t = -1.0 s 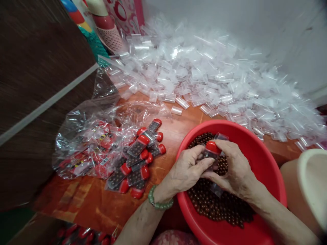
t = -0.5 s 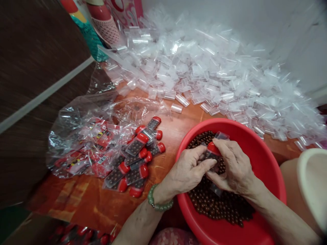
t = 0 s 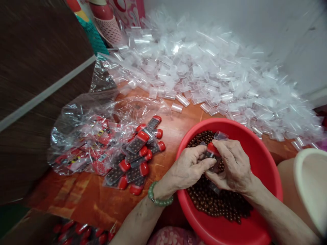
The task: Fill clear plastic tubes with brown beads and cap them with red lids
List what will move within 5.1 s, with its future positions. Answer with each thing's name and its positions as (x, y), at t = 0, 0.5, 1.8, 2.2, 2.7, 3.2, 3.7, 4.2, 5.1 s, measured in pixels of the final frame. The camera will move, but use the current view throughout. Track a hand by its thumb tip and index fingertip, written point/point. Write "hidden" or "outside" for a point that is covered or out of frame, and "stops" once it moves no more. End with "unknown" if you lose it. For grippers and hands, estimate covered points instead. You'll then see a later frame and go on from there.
bead-filled clear tube with red lid: (211, 154) (210, 153) (242, 131) (214, 147) (216, 149) (215, 151) (213, 156) (149, 129) (165, 129)
left hand: (219, 162)/(217, 164) (220, 159)/(217, 160) (209, 144)/(209, 138) (206, 143)/(209, 136) (214, 156)/(223, 145) (215, 158)/(223, 149) (214, 163)/(220, 161) (152, 132)/(153, 125) (205, 158)/(208, 151)
right hand: (206, 164)/(211, 141) (203, 163)/(210, 138) (243, 134)/(243, 123) (221, 145)/(218, 135) (219, 150)/(215, 135) (208, 160)/(214, 133) (207, 164)/(214, 137) (211, 154)/(210, 138) (223, 153)/(218, 148)

